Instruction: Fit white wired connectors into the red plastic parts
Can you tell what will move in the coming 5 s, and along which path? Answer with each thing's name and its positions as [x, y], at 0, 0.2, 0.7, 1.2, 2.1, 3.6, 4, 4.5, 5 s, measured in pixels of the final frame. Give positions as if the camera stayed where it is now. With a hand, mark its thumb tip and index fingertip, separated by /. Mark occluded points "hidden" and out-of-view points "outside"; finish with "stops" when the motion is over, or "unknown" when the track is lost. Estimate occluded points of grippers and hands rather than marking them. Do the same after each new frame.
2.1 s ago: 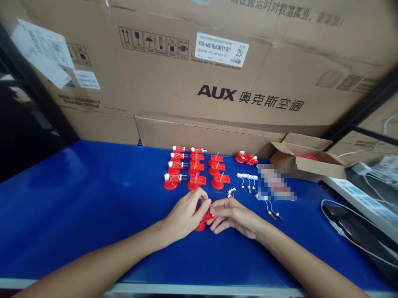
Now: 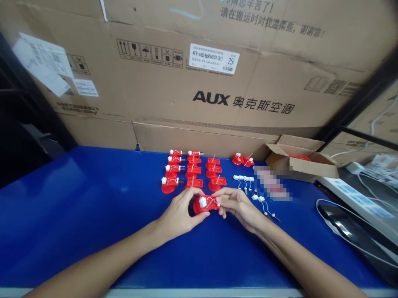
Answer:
red plastic part with white connector: [206, 204] [205, 204] [225, 152] [214, 155] stops
red plastic part: [194, 160] [194, 160] [194, 160] [194, 160] [194, 160] [209, 147] [206, 204] [205, 209] [206, 209]
left hand: [205, 213]/[203, 198] [206, 214]/[203, 197] [202, 205]/[202, 190] [204, 216]/[209, 211] [204, 218]/[207, 217] [195, 206]/[201, 207] [188, 204]/[196, 199] [206, 216]/[210, 205] [206, 216]/[208, 204]
right hand: [216, 201]/[212, 198] [217, 201]/[210, 196] [234, 154]/[231, 149] [217, 153]/[216, 152] [213, 146]/[212, 145] [214, 139]/[212, 142] [212, 201]/[209, 205] [211, 208]/[203, 200] [254, 196]/[260, 196]

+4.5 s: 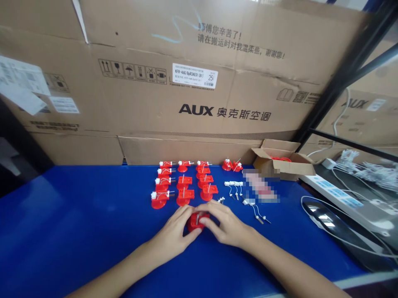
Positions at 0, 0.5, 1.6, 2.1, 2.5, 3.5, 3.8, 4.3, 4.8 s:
red plastic part: [197, 221] [198, 221] [194, 223] [195, 225] [193, 226] [193, 238] [194, 235] [194, 220] [193, 218]
white wired connector: [246, 201] [246, 201] [242, 201] [216, 203] [201, 221] [200, 234] [202, 231] [190, 216] [187, 216]
left hand: [199, 229]/[202, 216] [200, 228]/[201, 215] [202, 232]/[201, 216] [204, 235]/[203, 215] [201, 232]/[201, 216] [204, 247]/[201, 229] [207, 248]/[203, 220] [196, 225]/[197, 210] [194, 223]/[198, 212]
right hand: [203, 219]/[195, 212] [245, 200]/[251, 200] [242, 203]/[243, 203] [219, 206]/[221, 202] [206, 228]/[206, 223] [203, 233]/[205, 225] [205, 231]/[201, 217] [206, 214]/[211, 212] [206, 216]/[204, 219]

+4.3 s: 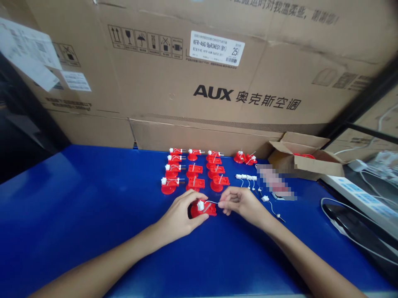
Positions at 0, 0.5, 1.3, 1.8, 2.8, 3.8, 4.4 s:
small metal pin with white cap: hidden hidden hidden hidden [234, 193] [215, 203] [213, 204]
left hand: [206, 215]/[207, 200] [204, 212]/[209, 203] [204, 214]/[208, 205] [204, 214]/[208, 203] [206, 206]/[211, 206] stops
right hand: [217, 205]/[222, 204] [217, 208]/[215, 210] [221, 211]/[213, 214] [220, 212]/[213, 214] [238, 194]/[238, 195] [218, 201]/[213, 200] [216, 203]/[213, 203]

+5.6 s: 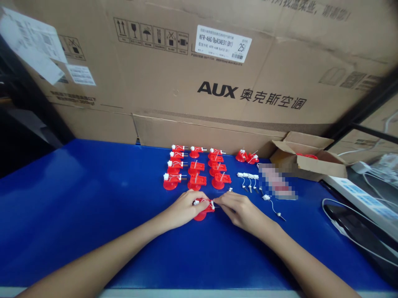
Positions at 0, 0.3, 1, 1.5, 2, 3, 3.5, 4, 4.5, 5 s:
red plastic part: [203, 209] [202, 211] [201, 212] [202, 212] [201, 214] [199, 218] [201, 217] [201, 214] [203, 212] [206, 212]
small metal pin with white cap: [213, 203] [212, 204] [212, 206] [212, 207] [212, 208] [210, 211] [211, 209] [211, 206] hidden hidden
left hand: [209, 201]/[212, 207] [211, 200]/[210, 210] [211, 203]/[210, 210] [211, 203]/[209, 211] [211, 204]/[209, 211] [208, 209]/[206, 218] [209, 206]/[208, 213] [207, 205]/[206, 204] [203, 227]/[207, 206] [204, 224]/[206, 207]
right hand: [221, 205]/[212, 206] [219, 207]/[214, 211] [217, 210]/[214, 214] [217, 209]/[214, 214] [216, 209]/[214, 215] [218, 214]/[211, 218] [217, 211]/[212, 213] [218, 212]/[215, 211] [215, 215]/[210, 205] [216, 217]/[210, 205]

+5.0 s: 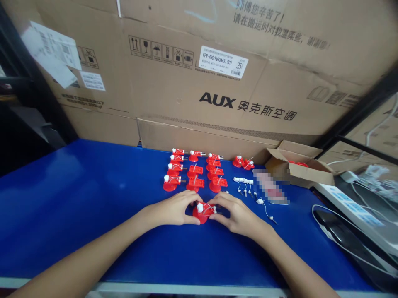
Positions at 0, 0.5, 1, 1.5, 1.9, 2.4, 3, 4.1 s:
red plastic part: [203, 213] [207, 211] [218, 183] [196, 161] stops
red plastic part: [195, 171] [195, 171] [195, 171] [195, 171] [195, 171] [197, 164] [206, 213] [204, 212]
white wired connector: [200, 208] [205, 205] [221, 178] [195, 156] [192, 159] stops
white wired connector: [260, 201] [260, 201] [260, 201] [260, 201] [260, 201] [260, 201] [260, 201] [240, 196]
left hand: [201, 224]/[203, 208] [190, 206]/[188, 213] [197, 216]/[201, 216] [200, 218]/[200, 217] [198, 216]/[199, 215] [197, 209]/[198, 210] [191, 219]/[203, 200] [203, 222]/[206, 209]
right hand: [212, 218]/[208, 207] [215, 216]/[212, 205] [227, 189]/[226, 181] [202, 161]/[204, 158] [198, 157]/[199, 155] [203, 155]/[204, 156] [211, 207]/[208, 210] [238, 197]/[237, 192]

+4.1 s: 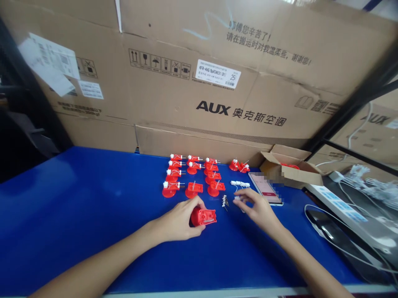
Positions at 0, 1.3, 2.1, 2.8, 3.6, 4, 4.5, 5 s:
red plastic part: [203, 217] [200, 210] [200, 212] [200, 226] [199, 208] stops
white wired connector: [238, 199] [210, 207] [209, 209] [208, 222] [194, 206] stops
left hand: [202, 227]/[205, 214] [205, 218]/[205, 203] [206, 219]/[206, 206] [206, 235]/[210, 221] [201, 216]/[203, 203] [200, 217]/[203, 205] stops
right hand: [235, 200]/[234, 195] [209, 215]/[210, 203] [210, 218]/[209, 206] [211, 224]/[205, 212] [212, 210]/[211, 207] [209, 210]/[210, 211] [210, 210]/[211, 214] [211, 210]/[210, 216]

